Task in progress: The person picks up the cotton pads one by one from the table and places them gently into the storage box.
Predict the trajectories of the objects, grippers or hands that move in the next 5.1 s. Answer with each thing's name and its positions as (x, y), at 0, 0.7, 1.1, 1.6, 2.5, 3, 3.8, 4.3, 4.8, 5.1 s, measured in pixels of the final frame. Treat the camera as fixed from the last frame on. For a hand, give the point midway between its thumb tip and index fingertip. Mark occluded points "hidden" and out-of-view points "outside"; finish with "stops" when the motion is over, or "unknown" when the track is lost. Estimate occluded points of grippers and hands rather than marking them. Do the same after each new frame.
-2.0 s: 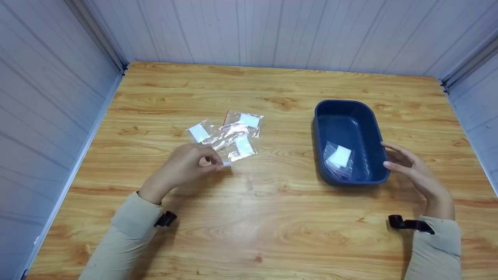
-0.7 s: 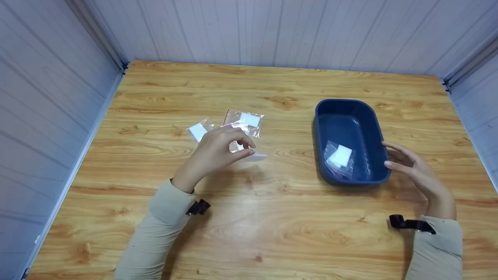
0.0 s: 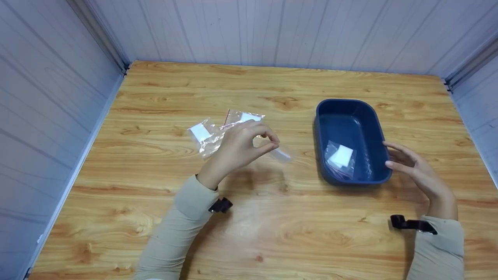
cotton pad in small clear zip bag: (280, 154) (311, 151) (334, 153) (355, 158) (359, 147) (353, 140) (340, 157) stops
left hand: (275, 143) (302, 141) (324, 142) (347, 147) (357, 135) (352, 127) (343, 149) (338, 147) (322, 145) (309, 143)

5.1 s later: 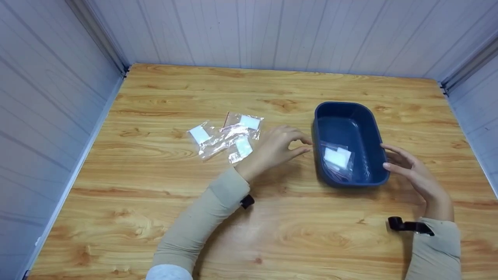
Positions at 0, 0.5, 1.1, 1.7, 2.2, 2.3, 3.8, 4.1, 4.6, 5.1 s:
left hand: (308, 145) (288, 144) (268, 144) (245, 145) (230, 147) (227, 147) (206, 148) (206, 148) (206, 146) (204, 144)

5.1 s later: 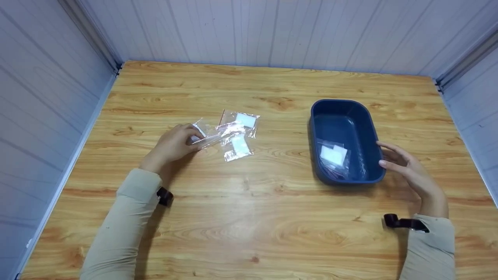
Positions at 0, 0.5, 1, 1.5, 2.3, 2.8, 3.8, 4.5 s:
cotton pad in small clear zip bag: (204, 135) (203, 133) (206, 131) (212, 127) (228, 128) (243, 129) (278, 127) (304, 128)
left hand: (200, 143) (198, 137) (197, 132) (200, 128) (219, 124) (235, 125) (271, 124) (293, 123)

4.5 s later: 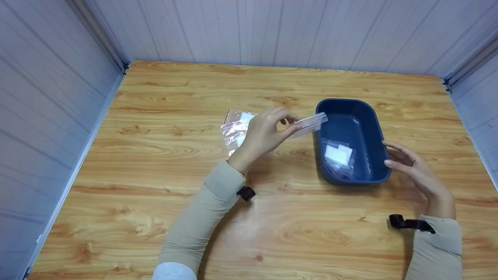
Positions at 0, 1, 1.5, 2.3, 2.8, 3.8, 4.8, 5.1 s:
cotton pad in small clear zip bag: (308, 127) (345, 138) (357, 147) (360, 149) (354, 153) (344, 160) stops
left hand: (297, 122) (332, 135) (345, 142) (350, 142) (347, 144) (338, 143) (301, 140) (287, 137)

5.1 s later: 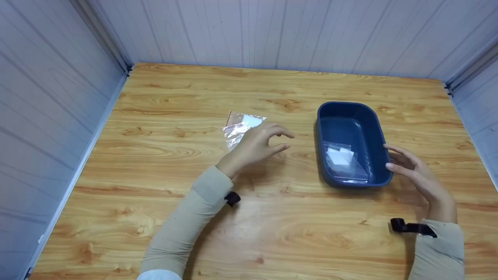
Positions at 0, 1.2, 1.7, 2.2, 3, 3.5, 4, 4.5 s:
cotton pad in small clear zip bag: (233, 138) (233, 138) (233, 138) (233, 138) (242, 143) (243, 142) (246, 142) (248, 139)
left hand: (289, 140) (244, 135) (237, 133) (236, 132) (233, 133) stops

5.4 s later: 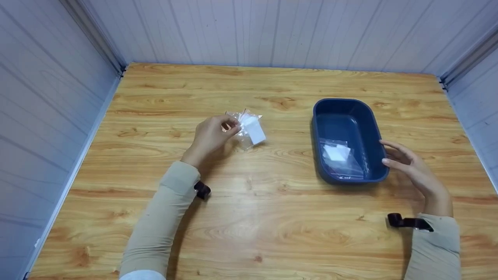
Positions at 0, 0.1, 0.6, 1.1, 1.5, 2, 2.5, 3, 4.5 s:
cotton pad in small clear zip bag: (252, 131) (254, 130) (267, 128) (279, 127) (293, 124) (310, 121) (326, 122) (340, 125) (349, 145)
left hand: (237, 126) (239, 126) (251, 123) (262, 121) (276, 119) (290, 115) (306, 116) (320, 120) (334, 133)

